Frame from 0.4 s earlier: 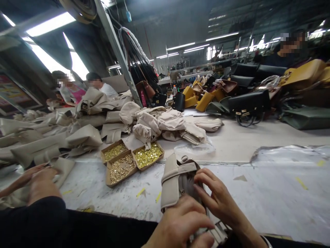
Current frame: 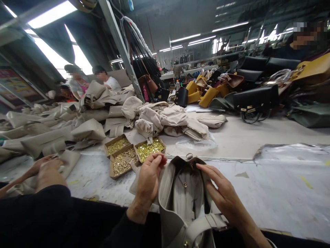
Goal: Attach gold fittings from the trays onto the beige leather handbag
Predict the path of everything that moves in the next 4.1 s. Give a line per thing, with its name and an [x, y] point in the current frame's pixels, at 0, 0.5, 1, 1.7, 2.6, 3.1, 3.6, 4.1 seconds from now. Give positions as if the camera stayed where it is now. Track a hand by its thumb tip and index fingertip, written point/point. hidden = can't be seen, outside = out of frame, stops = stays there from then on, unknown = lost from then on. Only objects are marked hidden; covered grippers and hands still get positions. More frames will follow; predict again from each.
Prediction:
beige leather handbag: [185, 203] [183, 208] [179, 205] [178, 198] [177, 202] [169, 202] [168, 200] [163, 188]
left hand: [163, 157]/[166, 157] [183, 172]/[185, 174] [181, 174]/[185, 172] [170, 184]/[184, 177] [179, 181]/[183, 184] [182, 179]/[187, 169] [178, 178]/[182, 176] [178, 179]/[183, 178]
right hand: [209, 181]/[197, 166] [204, 182]/[190, 163] [205, 175]/[194, 158] [195, 170]/[188, 166] [189, 170]/[186, 172] [189, 179]/[182, 174] [191, 156]/[190, 152] [156, 152]/[153, 154]

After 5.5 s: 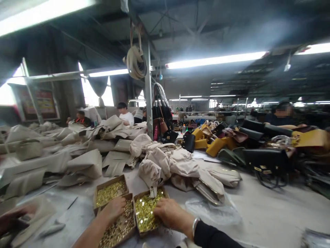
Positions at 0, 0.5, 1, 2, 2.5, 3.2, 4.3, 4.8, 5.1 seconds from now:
right hand: [156, 217]/[157, 218] [157, 217]/[160, 216] [199, 204]/[198, 202] outside outside outside outside outside outside

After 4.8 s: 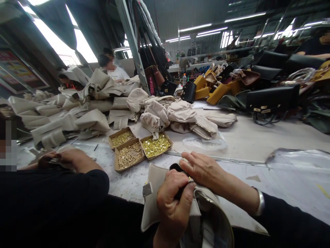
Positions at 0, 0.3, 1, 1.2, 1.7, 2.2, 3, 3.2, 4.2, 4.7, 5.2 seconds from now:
beige leather handbag: [195, 212] [193, 211] [186, 204] [188, 202] [191, 205] [191, 206] stops
small gold fitting: [191, 180] [186, 176] [184, 165] [193, 169] [187, 165] hidden hidden hidden hidden hidden hidden
left hand: [191, 185]/[193, 186] [185, 182]/[188, 182] [184, 168]/[186, 168] [193, 171]/[195, 172] [188, 166]/[189, 165] [187, 167]/[188, 165] [186, 167]/[186, 169] [185, 167]/[184, 168] [184, 168]/[184, 171] stops
right hand: [186, 167]/[183, 168] [192, 171]/[188, 172] [185, 149]/[182, 147] [184, 148]/[181, 148] [186, 154]/[182, 153] [187, 156]/[184, 155] [186, 159]/[183, 158] stops

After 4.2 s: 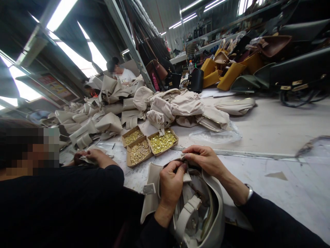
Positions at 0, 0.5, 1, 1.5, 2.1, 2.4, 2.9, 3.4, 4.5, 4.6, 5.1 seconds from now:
beige leather handbag: [190, 208] [190, 206] [191, 206] [191, 207] [191, 207] [192, 208] [191, 205] [193, 205] [187, 203] [187, 204] [186, 196]
left hand: [185, 164]/[186, 167] [185, 163]/[184, 166] [185, 162]/[184, 168] [185, 161]/[185, 166] [185, 161]/[184, 165] [186, 160]/[185, 165] [183, 161]/[184, 162] [183, 159]/[185, 162] [182, 154]/[182, 153] [182, 153]/[183, 155] [188, 146]/[187, 145]
right hand: [185, 157]/[183, 155] [184, 157]/[182, 155] [184, 157]/[182, 155] [184, 157]/[182, 155] [184, 157]/[182, 155] [185, 156]/[182, 154] [189, 163]/[182, 153] [192, 162]/[181, 153] [192, 158]/[184, 151] [192, 159]/[184, 151] [193, 151]/[191, 144]

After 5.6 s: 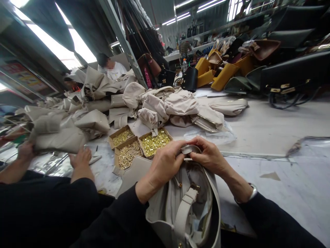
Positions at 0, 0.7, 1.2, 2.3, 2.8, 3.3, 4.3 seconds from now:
left hand: [182, 155]/[189, 143] [184, 150]/[184, 147] [184, 151]/[183, 147] [183, 153]/[180, 150] [182, 160]/[184, 149] [180, 157]/[184, 149] [183, 158]/[182, 146]

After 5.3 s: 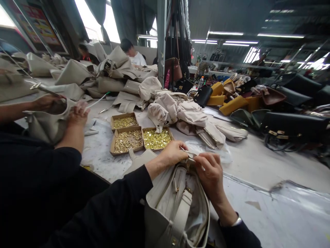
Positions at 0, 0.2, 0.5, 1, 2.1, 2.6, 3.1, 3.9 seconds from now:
left hand: [187, 157]/[189, 154] [188, 158]/[189, 153] [188, 157]/[189, 152] [189, 158]/[190, 154] [192, 163]/[191, 154] [192, 164]/[190, 154] [191, 165]/[190, 155] [186, 161]/[192, 155]
right hand: [196, 160]/[193, 161] [188, 177]/[180, 176] [186, 171]/[191, 175] [193, 165]/[190, 158] [196, 164]/[192, 161] [194, 165]/[192, 166] [193, 164]/[192, 168] [196, 162]/[194, 166]

